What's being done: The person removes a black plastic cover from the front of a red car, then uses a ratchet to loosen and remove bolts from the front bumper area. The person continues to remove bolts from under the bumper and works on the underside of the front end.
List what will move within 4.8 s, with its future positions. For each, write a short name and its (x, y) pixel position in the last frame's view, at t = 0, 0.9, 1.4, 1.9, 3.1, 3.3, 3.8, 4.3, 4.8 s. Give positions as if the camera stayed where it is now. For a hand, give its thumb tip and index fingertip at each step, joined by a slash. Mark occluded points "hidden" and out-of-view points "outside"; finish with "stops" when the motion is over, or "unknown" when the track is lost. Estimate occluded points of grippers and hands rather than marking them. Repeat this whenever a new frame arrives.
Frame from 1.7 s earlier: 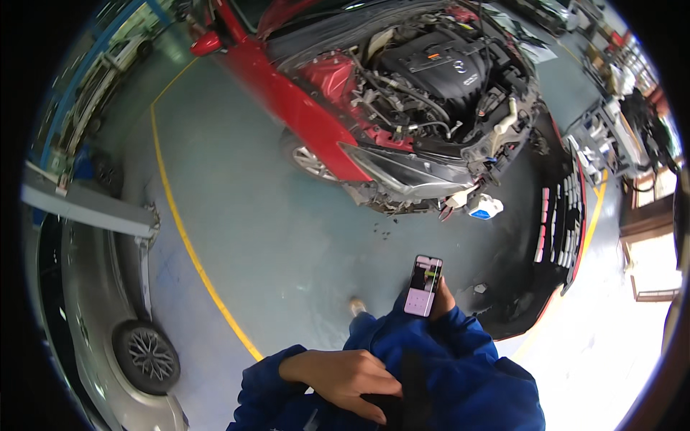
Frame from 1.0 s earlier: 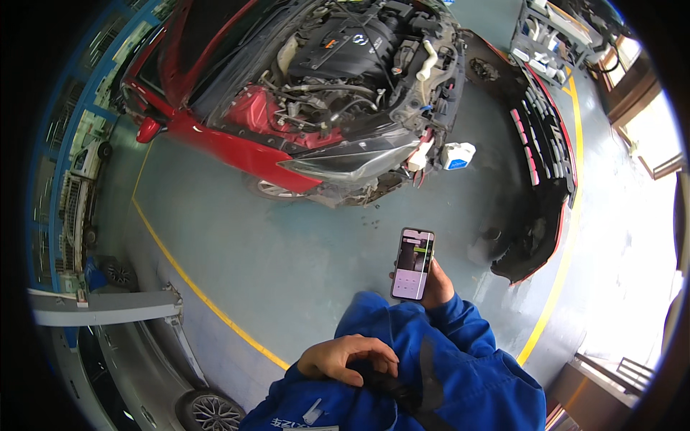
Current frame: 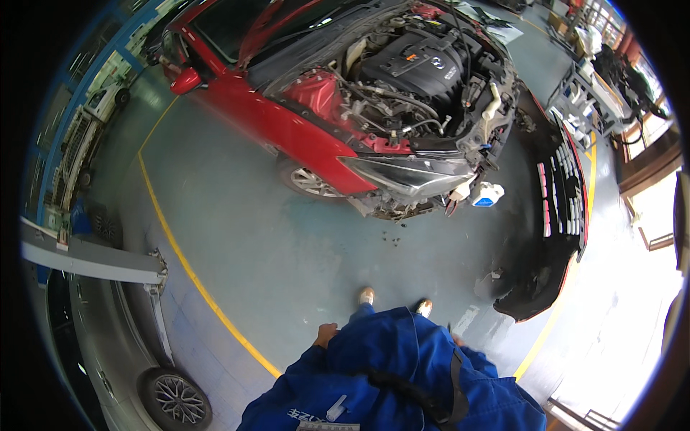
left hand: (341, 330)/(333, 330) (341, 324)/(342, 327) (333, 321)/(331, 324) (336, 198)/(332, 190) (312, 133)/(300, 129) (360, 127)/(358, 114) (444, 151)/(444, 131) (444, 151)/(439, 126) (444, 152)/(434, 125)
right hand: (449, 330)/(449, 327) (443, 336)/(446, 339) (423, 311)/(428, 314) (406, 237)/(412, 242) (431, 182)/(437, 203) (432, 177)/(440, 199) (450, 171)/(458, 186) (454, 170)/(459, 179) (455, 172)/(460, 179)

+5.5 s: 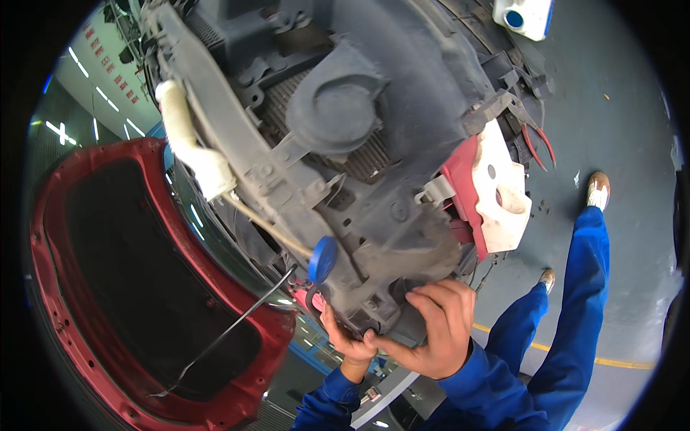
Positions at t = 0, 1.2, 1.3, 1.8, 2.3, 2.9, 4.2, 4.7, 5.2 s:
left hand: (374, 332)/(325, 303) (486, 373)/(482, 369) (513, 360)/(506, 349) (549, 353)/(552, 348) (575, 401)/(576, 391) (549, 390)/(552, 381) (527, 387)/(530, 379) (539, 358)/(545, 350) (553, 348)/(552, 348)
right hand: (388, 329)/(419, 301) (403, 347)/(392, 348) (403, 344)/(393, 344) (412, 327)/(401, 317) (399, 334)/(387, 322) (399, 314)/(386, 289) (368, 343)/(356, 324) (371, 345)/(361, 337) (377, 351)/(372, 335)

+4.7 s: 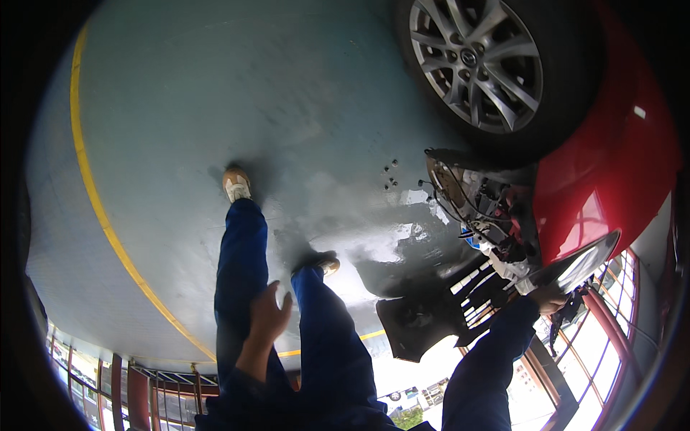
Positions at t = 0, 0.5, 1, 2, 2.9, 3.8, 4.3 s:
left hand: (290, 298)/(279, 285) (388, 309)/(382, 308) (372, 274)/(369, 273) (467, 155)/(452, 146) (472, 166)/(463, 151) (516, 208)/(528, 187) (520, 212)/(522, 187)
right hand: (563, 295)/(564, 294) (570, 290)/(570, 280) unknown

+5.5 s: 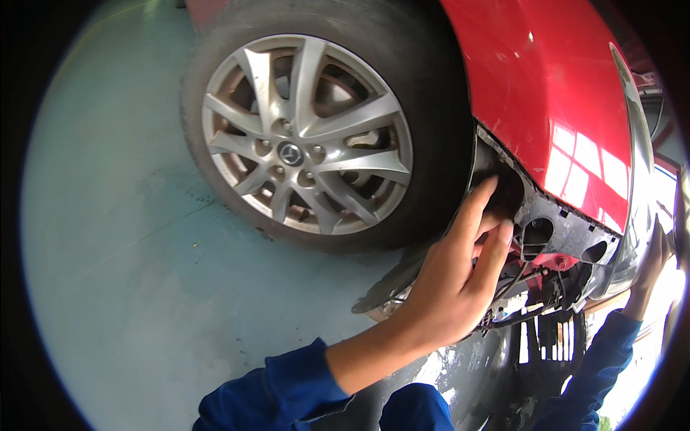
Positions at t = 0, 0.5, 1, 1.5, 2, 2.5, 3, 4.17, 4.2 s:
left hand: (509, 232)/(493, 185) (518, 251)/(501, 170) (526, 259)/(491, 160) (492, 252)/(492, 147) (501, 185)/(499, 150) (501, 161)/(494, 150) (518, 170)/(505, 157) (465, 196)/(425, 161) (464, 198)/(424, 162)
right hand: (657, 228)/(656, 213) (665, 237)/(662, 221) (666, 232)/(663, 215) (662, 230)/(661, 215) (658, 224)/(656, 209) (641, 262)/(642, 247) (376, 385)/(379, 381) (460, 336)/(468, 331) (461, 340)/(468, 337)

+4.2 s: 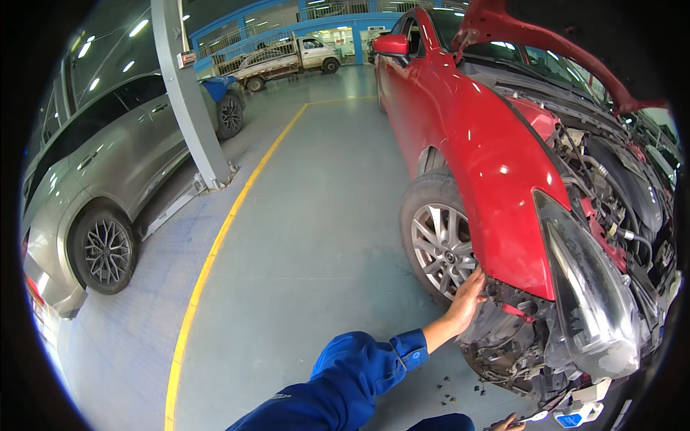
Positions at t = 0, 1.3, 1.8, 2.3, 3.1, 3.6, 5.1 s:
chrome ratchet wrench with socket extension: (533, 417) (448, 289) (445, 289) (445, 295) (441, 284) (439, 276) (430, 269)
left hand: (480, 277)/(482, 264) (411, 289)/(426, 284) (410, 298)/(429, 283) (438, 306)/(442, 298) (467, 257)/(469, 255) (471, 251)/(472, 251) (463, 235)/(468, 234)
right hand: (519, 410)/(529, 414) (465, 289)/(452, 281) (475, 286)/(458, 273) (482, 283)/(460, 272) (473, 279)/(458, 269) (458, 271)/(454, 265) (461, 274)/(454, 266)

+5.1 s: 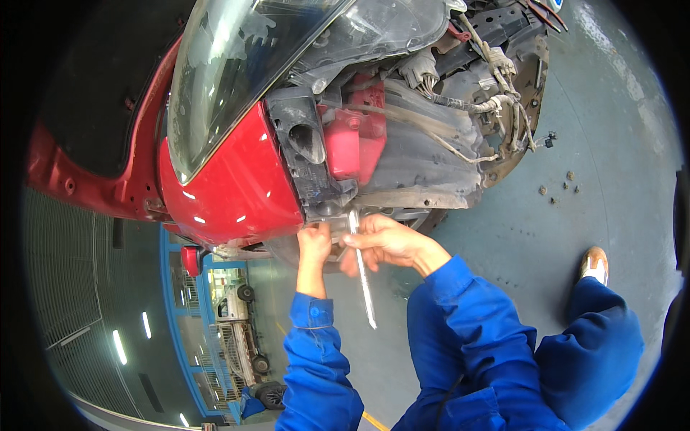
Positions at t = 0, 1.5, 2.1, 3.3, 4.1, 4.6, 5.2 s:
chrome ratchet wrench with socket extension: (361, 265) (368, 265) (376, 250) (365, 256) (360, 255) stops
left hand: (326, 215)/(327, 208) (337, 214)/(337, 204) (330, 218)/(329, 214) (338, 221)/(341, 212) (335, 220)/(336, 210) stops
right hand: (345, 236)/(341, 244) (352, 207)/(342, 220) (354, 208)/(353, 220) (343, 206)/(343, 220) (341, 216)/(336, 208) stops

